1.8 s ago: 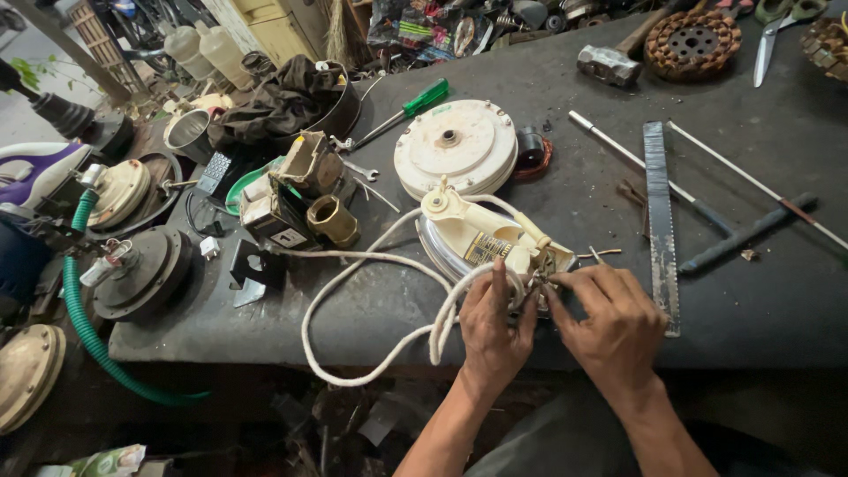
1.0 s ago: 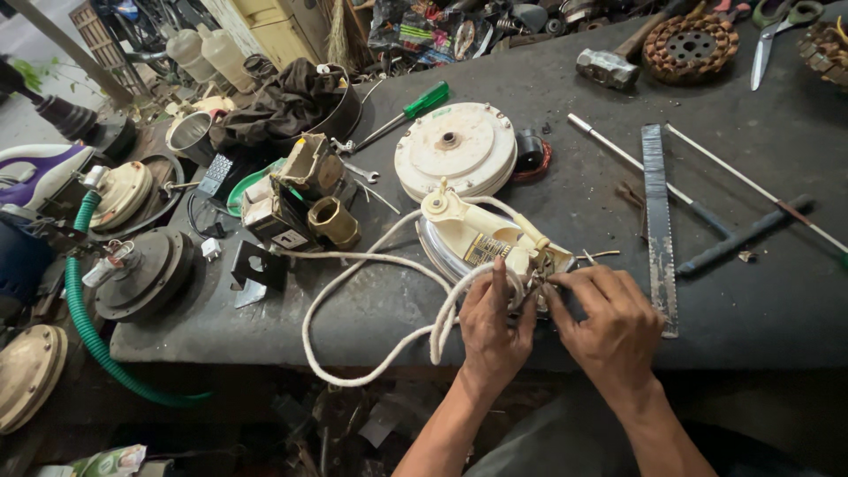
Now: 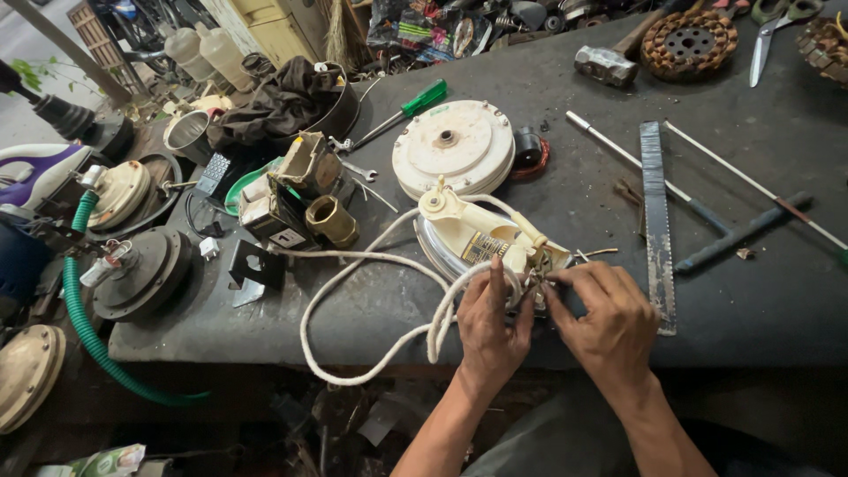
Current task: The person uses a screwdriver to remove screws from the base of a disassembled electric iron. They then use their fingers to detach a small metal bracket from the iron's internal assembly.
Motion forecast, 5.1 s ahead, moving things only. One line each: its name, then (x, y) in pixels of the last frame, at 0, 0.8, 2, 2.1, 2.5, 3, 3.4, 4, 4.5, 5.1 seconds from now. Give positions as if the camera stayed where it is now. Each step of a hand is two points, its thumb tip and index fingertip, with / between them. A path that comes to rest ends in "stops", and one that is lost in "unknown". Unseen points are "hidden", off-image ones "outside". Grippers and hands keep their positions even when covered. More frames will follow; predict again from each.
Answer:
small metal bracket with curved white wire: (537, 278) (536, 279) (537, 281) (538, 281) (540, 282) (539, 283) (544, 285) (607, 276) (642, 240) (642, 241)
left hand: (528, 293)/(489, 253) (529, 293)/(493, 250) (529, 297)/(495, 252) (527, 297)/(497, 253) (527, 296)/(496, 251) (529, 297)/(488, 248) (533, 302)/(490, 248) (537, 297)/(483, 246) (550, 285)/(483, 235) (545, 287)/(517, 249)
right hand: (547, 290)/(559, 279) (546, 288)/(556, 277) (548, 292)/(561, 279) (548, 291)/(559, 278) (546, 291)/(556, 274) (555, 293)/(562, 282) (562, 295)/(567, 278) (623, 278)/(626, 265) (667, 247)/(673, 242) (660, 249)/(668, 243)

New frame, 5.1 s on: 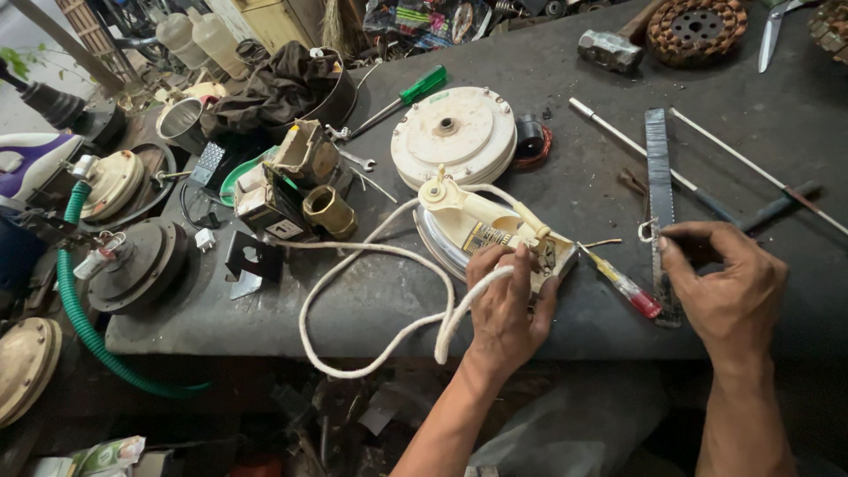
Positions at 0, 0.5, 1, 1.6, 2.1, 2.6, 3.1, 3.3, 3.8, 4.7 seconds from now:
small metal bracket with curved white wire: (648, 232) (646, 231) (645, 233) (640, 234) (640, 242) (607, 224) (608, 232) stops
left hand: (549, 279)/(522, 240) (528, 273)/(471, 232) (512, 277)/(443, 212) (517, 281)/(448, 214) stops
right hand: (666, 240)/(674, 234) (660, 242)/(667, 236) (658, 245)/(665, 235) (655, 248)/(665, 224) (661, 245)/(666, 239) (638, 229)/(644, 215) (626, 235)/(633, 228) stops

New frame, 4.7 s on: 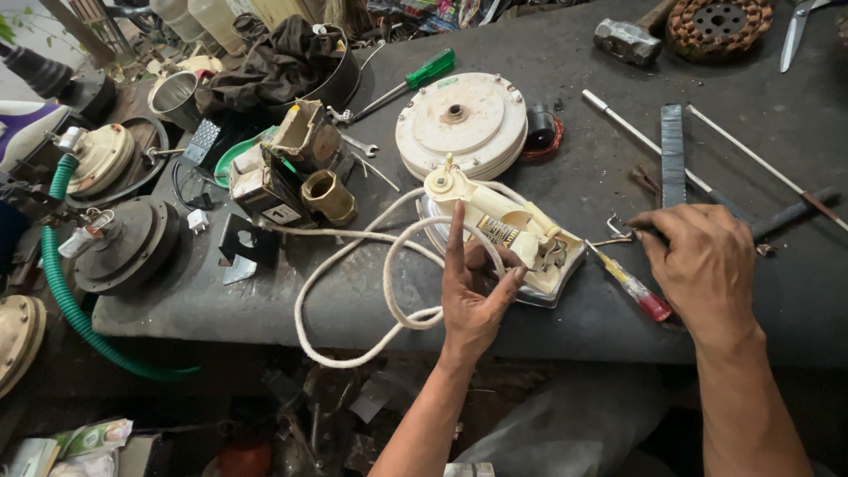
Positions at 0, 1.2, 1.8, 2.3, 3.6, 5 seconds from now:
small screwdriver with clear yellow handle and red cap: (631, 284) (631, 284) (631, 284) hidden (615, 303) (597, 290)
left hand: (521, 273)/(459, 203) (524, 277)/(456, 204) (569, 292)/(496, 215) (553, 292)/(491, 208) (566, 290)/(504, 206) (566, 289)/(509, 207)
right hand: (637, 236)/(642, 221) (551, 284)/(553, 265) (603, 241)/(607, 230) (600, 240)/(605, 219) (594, 304)/(596, 272) (574, 298)/(576, 264)

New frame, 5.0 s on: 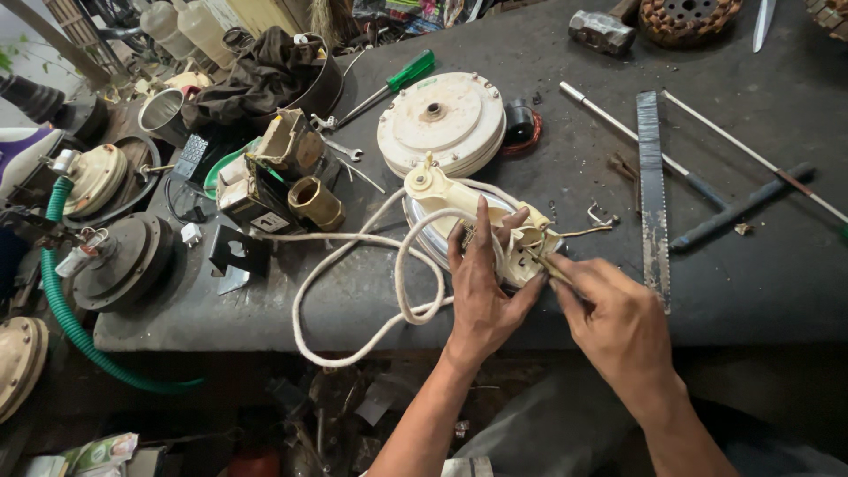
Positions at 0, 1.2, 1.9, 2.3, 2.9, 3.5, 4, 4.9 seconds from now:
small screwdriver with clear yellow handle and red cap: (563, 274) (575, 280) (583, 275) (582, 275) (573, 275) (565, 271) (565, 270) (553, 260)
left hand: (544, 278)/(481, 201) (540, 278)/(485, 199) (541, 275)/(486, 197) (538, 277)/(487, 193) (531, 275)/(488, 191) (531, 274)/(485, 191) (532, 275)/(481, 193) (529, 267)/(480, 194)
right hand: (552, 286)/(551, 253) (561, 282)/(553, 250) (568, 284)/(568, 257) (568, 283)/(563, 260) (558, 285)/(561, 253) (556, 280)/(562, 250) (560, 277)/(567, 252) (569, 276)/(552, 251)

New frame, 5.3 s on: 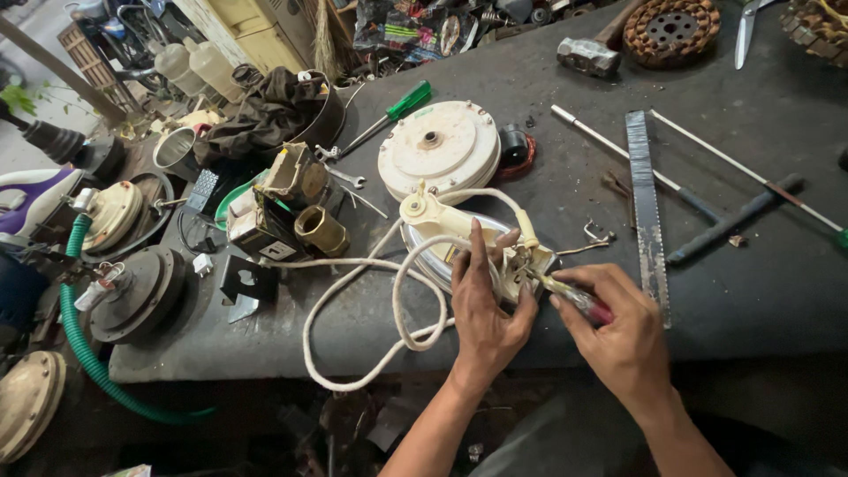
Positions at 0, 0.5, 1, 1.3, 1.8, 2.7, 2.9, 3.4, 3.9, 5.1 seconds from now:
small screwdriver with clear yellow handle and red cap: (574, 295) (571, 294) (570, 294) (571, 294) (567, 290) (565, 284) (559, 281) (555, 277) (550, 275) (659, 269)
left hand: (524, 285)/(470, 219) (523, 275)/(466, 211) (523, 266)/(480, 199) (519, 262)/(496, 199) (521, 257)/(494, 197) (521, 255)/(489, 200) (519, 257)/(490, 201) (513, 265)/(486, 203) (513, 264)/(487, 203) (515, 271)/(488, 202)
right hand: (552, 298)/(559, 272) (558, 300)/(565, 278) (558, 298)/(563, 275) (558, 296)/(565, 275) (556, 299)/(566, 271) (556, 291)/(566, 271) (554, 286)/(565, 270) (557, 291)/(559, 270) (556, 292)/(557, 270) (534, 263)/(531, 249)

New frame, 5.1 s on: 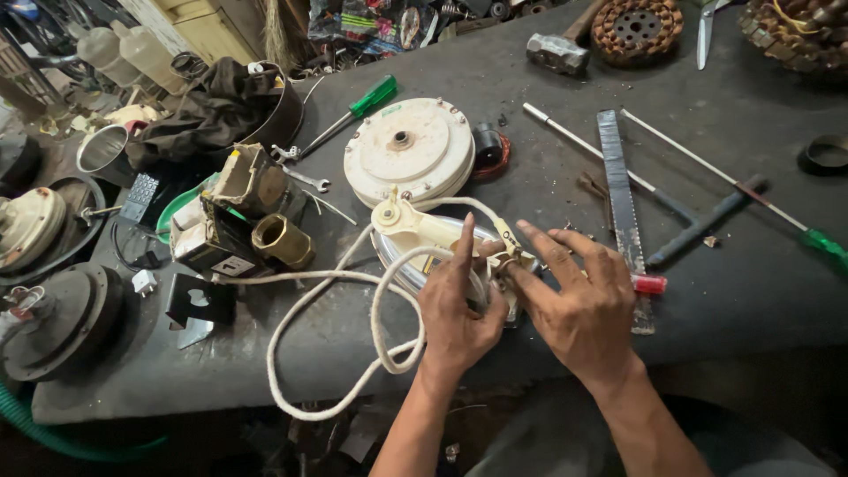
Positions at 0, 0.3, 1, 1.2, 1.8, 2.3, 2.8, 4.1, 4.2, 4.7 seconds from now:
small screwdriver with clear yellow handle and red cap: (639, 284) (632, 284) (631, 287) (630, 287) (628, 288) (626, 292) (631, 294) (558, 303) (557, 303) (551, 299)
right hand: (513, 277)/(509, 263) (512, 287)/(508, 267) (515, 284)/(503, 262) (510, 290)/(504, 266) (503, 282)/(506, 260) (501, 285)/(501, 264) (505, 285)/(504, 260) (557, 314)/(537, 279) (557, 313)/(536, 280) (553, 300)/(533, 277)

